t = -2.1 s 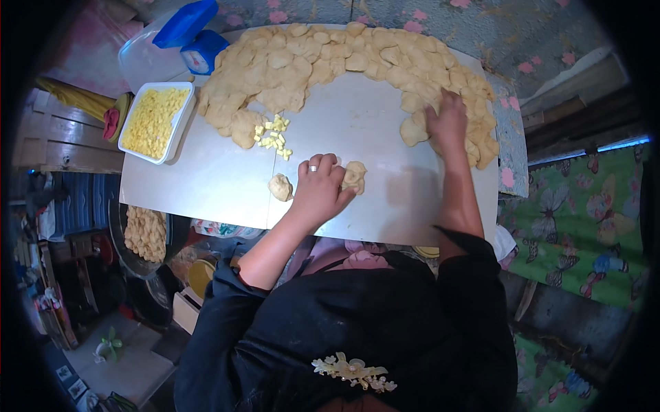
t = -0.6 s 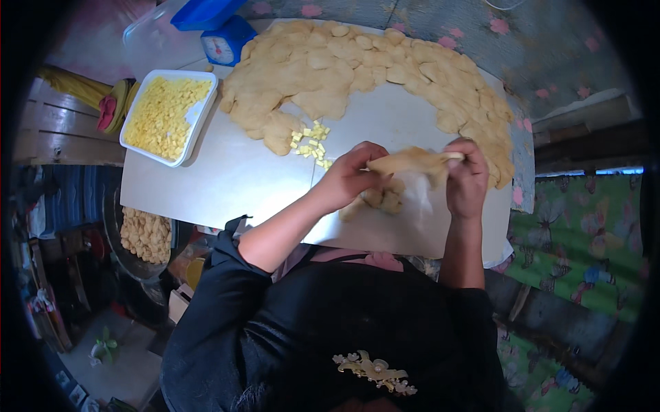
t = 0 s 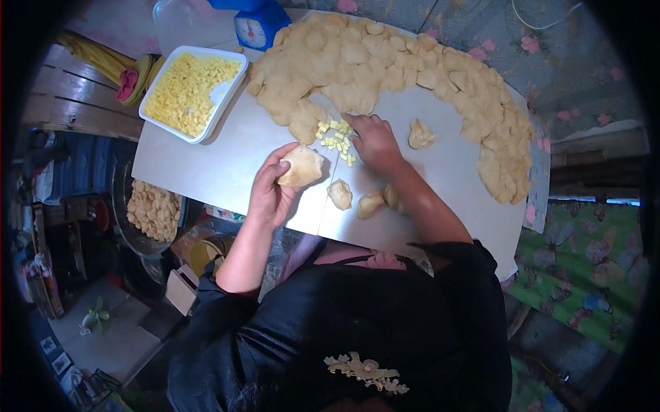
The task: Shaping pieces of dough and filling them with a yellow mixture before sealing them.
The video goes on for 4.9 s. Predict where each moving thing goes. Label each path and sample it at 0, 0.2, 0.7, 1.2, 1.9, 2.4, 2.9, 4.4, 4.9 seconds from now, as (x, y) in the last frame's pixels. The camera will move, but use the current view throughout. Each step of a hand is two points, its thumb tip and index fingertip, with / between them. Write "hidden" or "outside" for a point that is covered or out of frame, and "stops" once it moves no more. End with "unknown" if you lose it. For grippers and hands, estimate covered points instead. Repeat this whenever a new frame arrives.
flat dough piece: (300, 166) (312, 160) (350, 162) (422, 187) (406, 170) hidden hidden hidden hidden
small dough piece: (420, 134) (420, 134) (420, 134) (417, 135) (303, 137) (329, 149) (340, 151) (395, 169) hidden
yellow filling cube: hidden hidden hidden hidden (342, 161) (364, 151) (371, 137) hidden hidden
left hand: (289, 167)/(294, 144) (305, 163)/(306, 139) (346, 159)/(348, 136) (410, 135)/(415, 121) (299, 138)/(301, 128) (325, 151)/(325, 139) (335, 153)/(338, 139) (374, 219)/(377, 191) (357, 196)/(349, 171)
right hand: (356, 140)/(350, 120) (367, 138)/(368, 126) (354, 184)/(354, 165) (422, 176)/(423, 172) (350, 169)/(346, 153) (366, 160)/(366, 151) (368, 140)/(371, 131) (385, 189)/(394, 162) (379, 190)/(384, 157)

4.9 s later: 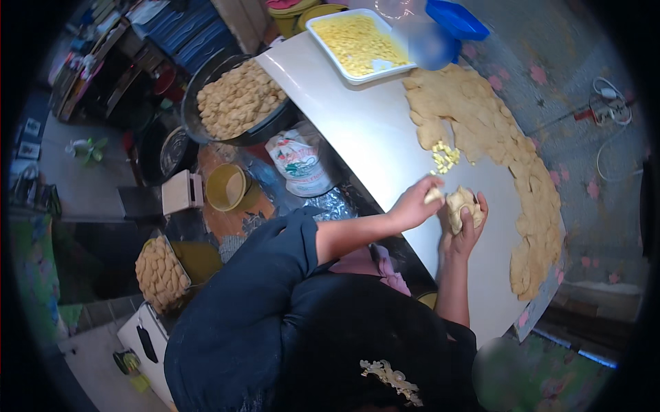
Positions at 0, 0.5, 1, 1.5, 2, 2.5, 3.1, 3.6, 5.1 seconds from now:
bunch of filled dough balls: (462, 209) (203, 66) hidden hidden hidden hidden hidden hidden hidden
small dough lump: hidden hidden hidden hidden hidden (511, 251) (475, 224) stops
narrow dough piece: hidden hidden hidden hidden hidden hidden (499, 245) (473, 205) (473, 205)
curled dough piece: hidden hidden hidden hidden hidden hidden hidden (512, 251) (505, 206)
left hand: (439, 208)/(443, 188) (170, 62)/(150, 66) (402, 225)/(411, 210) (439, 251)/(447, 245) (454, 238)/(457, 234) (481, 250)/(501, 238) (498, 251)/(503, 240) (512, 280)/(518, 259) (450, 253)/(467, 233)
right hand: (461, 212)/(473, 195) (212, 113)/(230, 42) (479, 224)/(500, 217) (512, 254)/(523, 255) (499, 244)/(508, 242) (501, 252)/(511, 241) (510, 250)/(509, 247) (532, 267)/(541, 246) (486, 253)/(493, 237)

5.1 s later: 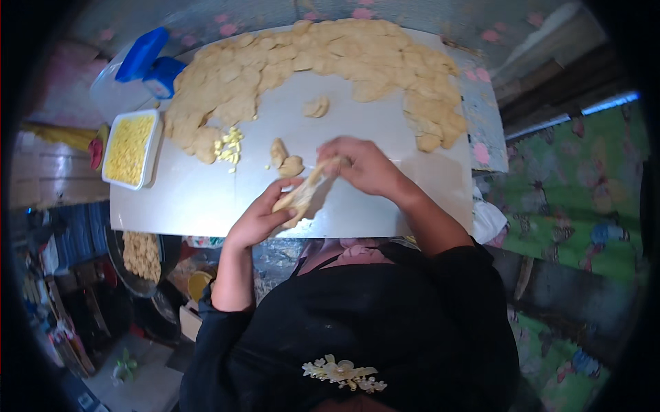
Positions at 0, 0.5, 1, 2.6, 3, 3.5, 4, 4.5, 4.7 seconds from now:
squarish dough piece: (299, 198) (338, 189) (375, 181) stops
oblong dough piece: hidden hidden hidden hidden (424, 113) (395, 202) stops
folded dough piece: hidden (428, 142) (419, 138) (378, 158) stops
rounded dough piece: hidden hidden hidden hidden hidden (415, 124) (354, 109) stops
rounded dough piece: hidden hidden hidden hidden (430, 142) (427, 140) (439, 142) (349, 177) (343, 176)
left hand: (296, 215)/(299, 177) (338, 184)/(342, 169) (422, 113)/(424, 104) (317, 117)/(312, 97) (415, 129)/(409, 109) (405, 125)/(415, 112) (406, 133)/(410, 99) (354, 161)/(361, 139) (411, 146)/(419, 120)
right hand: (332, 172)/(323, 152) (444, 138)/(451, 127) (434, 130)/(440, 115) (422, 136)/(414, 103) (429, 111)/(427, 98) (433, 150)/(431, 132) (449, 139)/(450, 124) (447, 154)/(444, 127) (449, 135)/(459, 120)

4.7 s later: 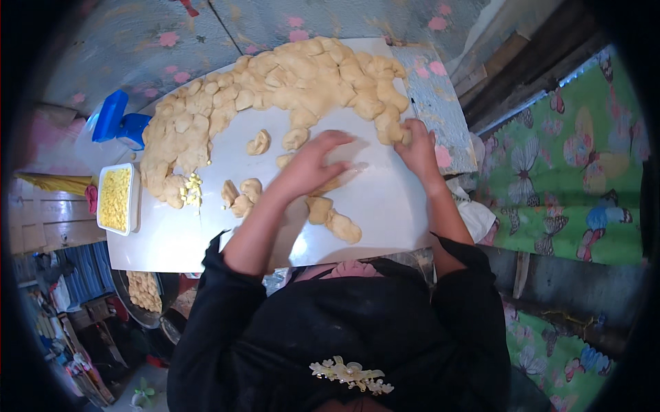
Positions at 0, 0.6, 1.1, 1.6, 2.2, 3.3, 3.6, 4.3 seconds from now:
rounded dough piece: (285, 211) (271, 213) stops
plump dough piece: (390, 130) (332, 198) stops
thick dough piece: hidden (387, 128) (339, 170) (339, 170) hidden hidden hidden hidden
small dough lump: hidden hidden hidden hidden hidden (297, 219) (292, 211) (289, 299)
left hand: (346, 167)/(349, 139) (298, 158)/(296, 145) (303, 180)/(309, 170) (222, 262)/(223, 251) (258, 251)/(248, 230) (279, 236)/(280, 230) (291, 219)/(293, 214) (296, 291)/(301, 289)
right hand: (399, 141)/(407, 123) (385, 138)/(386, 124) (366, 124)/(371, 114) (355, 119)/(360, 107) (340, 165)/(354, 155) (281, 281)/(286, 275) (289, 279)/(293, 274) (305, 312)/(312, 302)

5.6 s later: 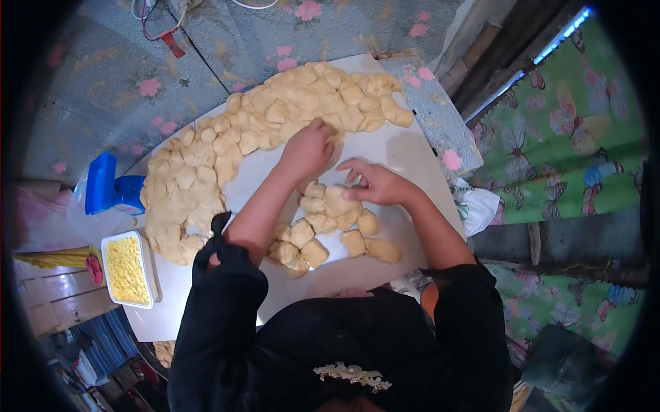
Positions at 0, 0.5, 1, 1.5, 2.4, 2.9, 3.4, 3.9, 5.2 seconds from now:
soft dough piece: (398, 113) (412, 107) (368, 179) hidden hidden hidden hidden hidden hidden
soft dough piece: hidden hidden (378, 125) (361, 148) hidden hidden hidden hidden hidden
soft dough piece: hidden hidden hidden hidden (366, 101) (407, 61) hidden hidden hidden
soft dough piece: hidden hidden hidden hidden hidden hidden (398, 84) (379, 124) hidden
round dough piece: hidden hidden hidden hidden hidden hidden hidden (292, 226) (196, 287)
left hand: (335, 147)/(336, 136) (356, 115)/(353, 107) (349, 180)/(338, 170) (359, 149)/(345, 140) (353, 74)/(350, 70) (354, 95)/(353, 79) (370, 113)/(369, 102) (279, 219)/(290, 206) (198, 292)/(203, 267)
right hand: (353, 185)/(352, 167) (401, 119)/(403, 109) (368, 185)/(354, 156) (357, 153)/(351, 136) (382, 110)/(375, 108) (394, 76)/(391, 65) (394, 89)/(389, 82) (367, 117)/(368, 108) (206, 285)/(203, 277)

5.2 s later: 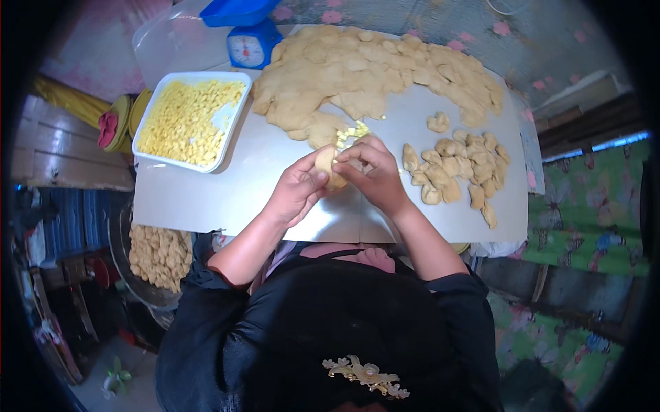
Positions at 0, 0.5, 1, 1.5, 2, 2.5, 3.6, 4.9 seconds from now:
round dough piece: (329, 167) (347, 204) (334, 203) (321, 203) stops
round dough piece: hidden hidden (349, 183) (341, 159) (339, 163) (357, 212) stops
round dough piece: hidden hidden hidden hidden hidden (384, 179) (342, 145) (361, 195)
left hand: (325, 175)/(333, 153) (349, 215)/(349, 200) (348, 180)/(351, 164) (332, 169)/(340, 147) (335, 171)/(341, 156) (361, 199)/(373, 175) (341, 154)/(342, 133) (331, 170)/(334, 146)
right hand: (340, 172)/(343, 160) (385, 201)/(382, 173) (367, 158)/(369, 152) (359, 151)/(363, 145) (367, 193)/(359, 178) (395, 173)/(396, 167) (351, 160)/(351, 146) (360, 160)/(367, 154)

